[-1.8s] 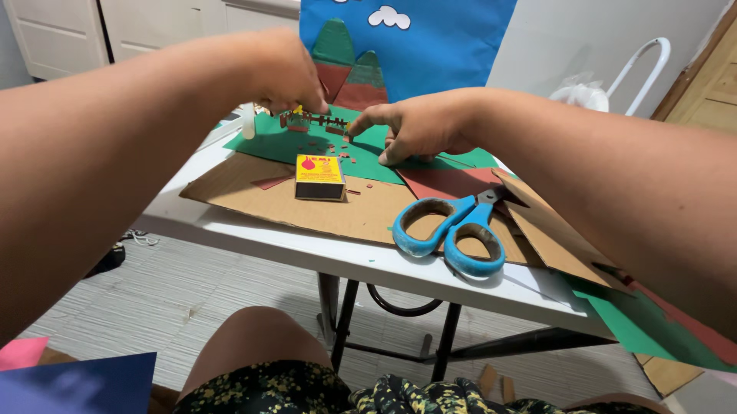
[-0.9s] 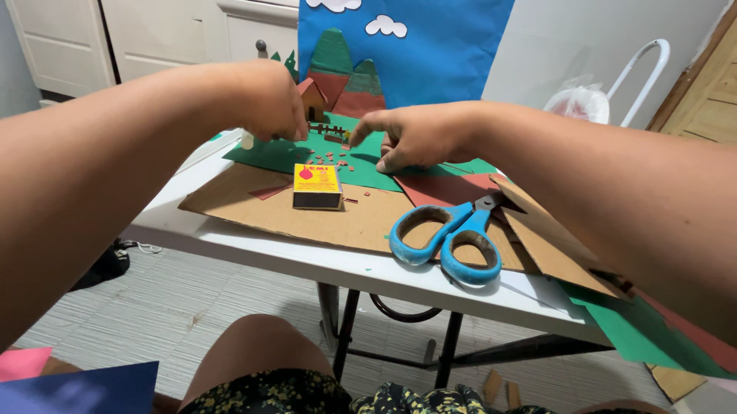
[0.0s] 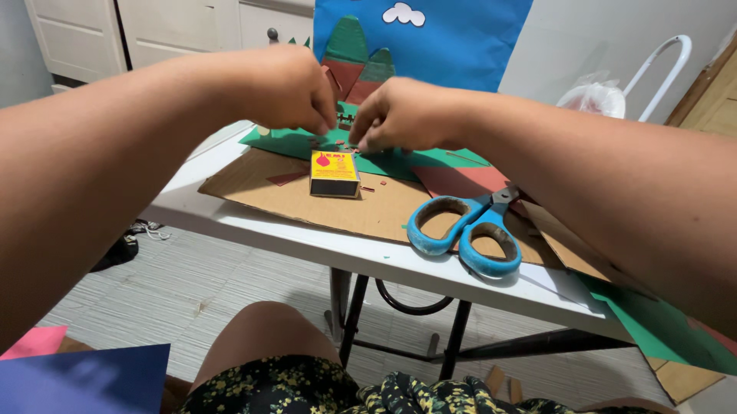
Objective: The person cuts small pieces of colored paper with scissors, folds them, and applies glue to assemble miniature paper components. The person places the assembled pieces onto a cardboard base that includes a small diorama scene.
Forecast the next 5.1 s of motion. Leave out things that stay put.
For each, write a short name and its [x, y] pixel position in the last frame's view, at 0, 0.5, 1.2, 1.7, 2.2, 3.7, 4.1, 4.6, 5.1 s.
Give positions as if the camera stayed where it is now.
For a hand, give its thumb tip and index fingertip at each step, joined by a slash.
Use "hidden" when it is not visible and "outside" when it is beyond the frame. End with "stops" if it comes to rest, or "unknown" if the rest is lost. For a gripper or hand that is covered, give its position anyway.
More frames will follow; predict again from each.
yellow matchbox: [334, 174] [334, 174] [334, 174] [334, 174] [334, 174] [334, 174] [334, 174] [329, 173] [542, 185]
left hand: [320, 135]/[327, 130] [313, 132]/[318, 129] [306, 135]/[308, 133] [322, 150]/[311, 141] [320, 148]/[303, 135] [314, 147]/[318, 143] [314, 138]/[318, 136] [328, 190]/[313, 162] [537, 202]/[491, 175]
right hand: [363, 149]/[356, 143] [364, 152]/[357, 146] [357, 143]/[351, 132] [349, 147]/[341, 143] [358, 142]/[348, 136] [350, 155]/[337, 151] [356, 149]/[340, 141] [447, 161]/[426, 141] [664, 231]/[670, 197]

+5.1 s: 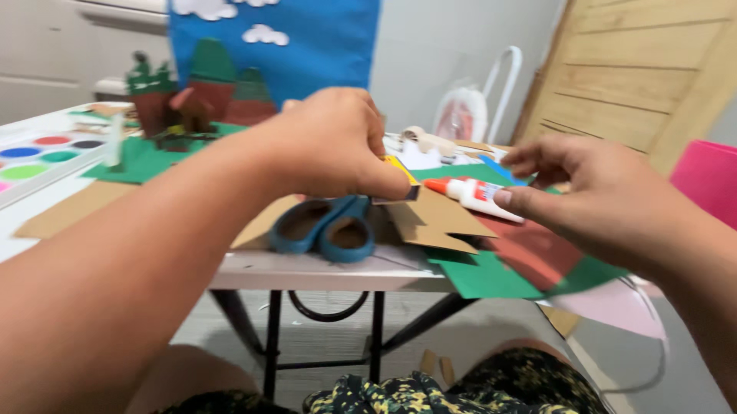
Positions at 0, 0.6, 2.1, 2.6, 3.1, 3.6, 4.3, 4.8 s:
yellow matchbox: [400, 179] [460, 156] hidden [428, 169] stops
blue-handled scissors: [336, 219] [336, 219] [465, 196] [517, 143] [549, 116] [594, 115] [425, 169] [463, 198]
notched brown cardboard piece: [435, 219] [435, 219] hidden [439, 221] [536, 195] [553, 207] stops
white glue bottle with orange cap: [479, 195] [510, 193] hidden [501, 169] hidden hidden hidden hidden
jagged red paper scrap: hidden hidden [207, 183] hidden hidden hidden [232, 213] [259, 241]
left hand: [396, 195]/[360, 177] [458, 160]/[442, 140] [461, 139]/[451, 156] [388, 205]/[350, 186] [409, 125]/[405, 132] [270, 155]/[255, 159] [223, 192]/[212, 185] [237, 248]/[233, 246]
right hand: [502, 201]/[506, 173] [519, 223]/[531, 160] [479, 162]/[452, 160] [513, 161]/[511, 171] [549, 167]/[551, 131] [596, 153]/[609, 105] [448, 173]/[470, 199] [463, 225]/[480, 201]

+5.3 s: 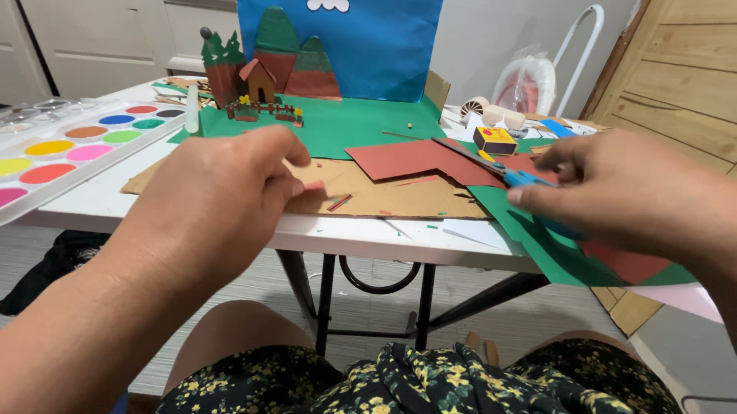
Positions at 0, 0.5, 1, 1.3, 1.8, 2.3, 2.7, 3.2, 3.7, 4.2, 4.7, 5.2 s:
jagged red paper scrap: [309, 189] [394, 120] [441, 113] [477, 123] hidden hidden hidden hidden hidden hidden hidden hidden
small red paper triangle: hidden [378, 123] [389, 121] [313, 126] hidden hidden hidden hidden hidden hidden hidden hidden
narrow folded red paper strip: [340, 202] [340, 202] [340, 202] [340, 202] [349, 194] [372, 164] [403, 151] [413, 143] [416, 147] [424, 159] [421, 168] [419, 160]
left hand: [297, 173]/[292, 163] [369, 110]/[365, 108] [398, 125]/[393, 107] [301, 127]/[302, 127] [338, 203]/[322, 195] [347, 173]/[328, 186] [392, 149]/[387, 121] [396, 147]/[398, 153] [406, 150]/[405, 142] [412, 166]/[382, 180] [414, 169]/[389, 173] [422, 162]/[399, 167]
right hand: [517, 199]/[548, 168] [411, 129]/[408, 127] [444, 128]/[439, 127] [487, 136]/[487, 138] [515, 134]/[533, 123] [392, 172]/[377, 171] [423, 147]/[417, 162] [426, 140]/[423, 159] [432, 145]/[433, 168] [444, 164]/[428, 163] [436, 170]/[421, 166] [429, 171]/[420, 161]

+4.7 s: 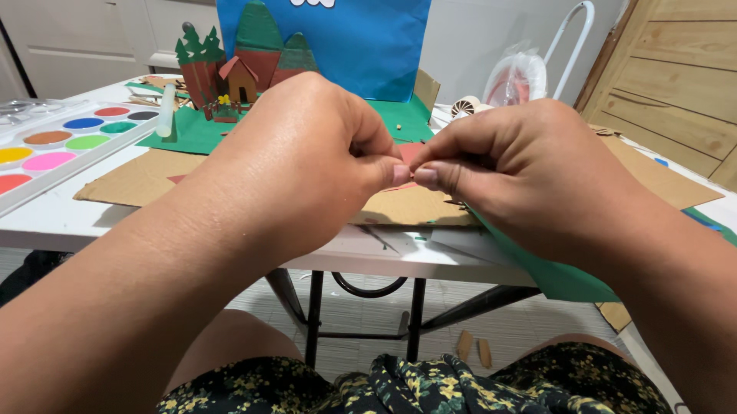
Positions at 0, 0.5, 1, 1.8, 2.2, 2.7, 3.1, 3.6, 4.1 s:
narrow folded red paper strip: [411, 174] [410, 165] [415, 165] [422, 161] [406, 148] [407, 146] [406, 150] [409, 147] [413, 148]
left hand: [404, 175]/[378, 178] [413, 168]/[388, 172] [416, 174]/[377, 184] [406, 164]/[383, 170] [381, 157]/[369, 160] [390, 157]/[381, 165] [411, 172]/[384, 167] [404, 152]/[397, 155] [388, 159]/[379, 151]
right hand: [428, 175]/[412, 170] [420, 177]/[410, 165] [430, 171]/[418, 160] [448, 166]/[438, 166] [444, 150]/[431, 145] [421, 151]/[419, 156] stops

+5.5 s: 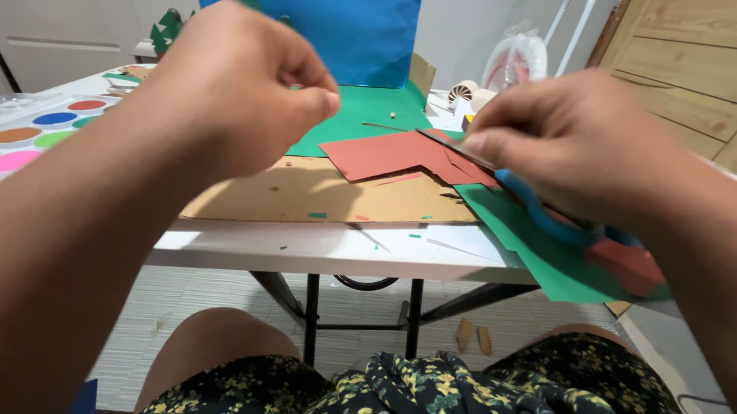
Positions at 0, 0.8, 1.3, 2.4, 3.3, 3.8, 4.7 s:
blue-handled scissors: [524, 190] [524, 190] [524, 190] [524, 190] [524, 190] [524, 190] [537, 151]
thin wooden stick: [383, 125] [367, 39] [448, 145] hidden [411, 97] [381, 68] [408, 62]
left hand: [333, 100]/[323, 99] [345, 43]/[342, 37] [432, 162]/[421, 155] [389, 148]/[382, 153] [419, 88]/[422, 108] [391, 78]/[391, 98] [392, 84]/[383, 103]
right hand: [475, 140]/[469, 137] [506, 153]/[494, 150] [463, 157]/[445, 147] [474, 136]/[471, 144] [458, 105]/[453, 115] [547, 191]/[549, 161] [629, 128]/[525, 179]

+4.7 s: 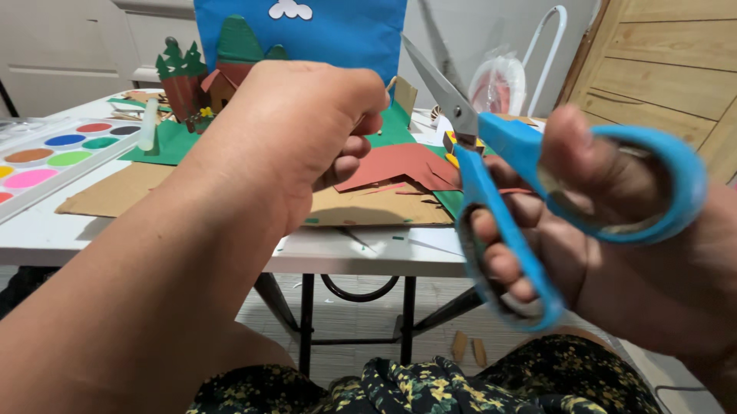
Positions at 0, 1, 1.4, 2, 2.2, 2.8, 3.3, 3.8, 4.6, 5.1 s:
blue-handled scissors: [507, 161] [526, 194] [535, 209] [535, 209] [535, 209] [535, 209] [548, 197] [547, 125] [517, 172] [519, 251]
narrow folded red paper strip: [412, 192] [399, 195] [408, 116] [391, 166] [404, 162] [421, 212] stops
thin wooden stick: [390, 84] [354, 168] [359, 179] [361, 170] [359, 176] [344, 207] stops
left hand: [376, 103]/[369, 120] [341, 141]/[327, 128] [338, 159]/[325, 135] [335, 168]/[324, 135] [338, 165]/[331, 143] [315, 157]/[316, 138] [214, 135]/[215, 126] [144, 184]/[134, 176] [330, 192]/[316, 188] [345, 195]/[309, 168]
right hand: [581, 140]/[500, 187] [404, 200]/[408, 194] [417, 134]/[413, 143] [417, 172]/[409, 162] [426, 173]/[422, 163] [571, 210]/[572, 173] [582, 223]/[570, 169] [578, 151]/[571, 137] [532, 217]/[546, 174] [563, 224]/[551, 334]

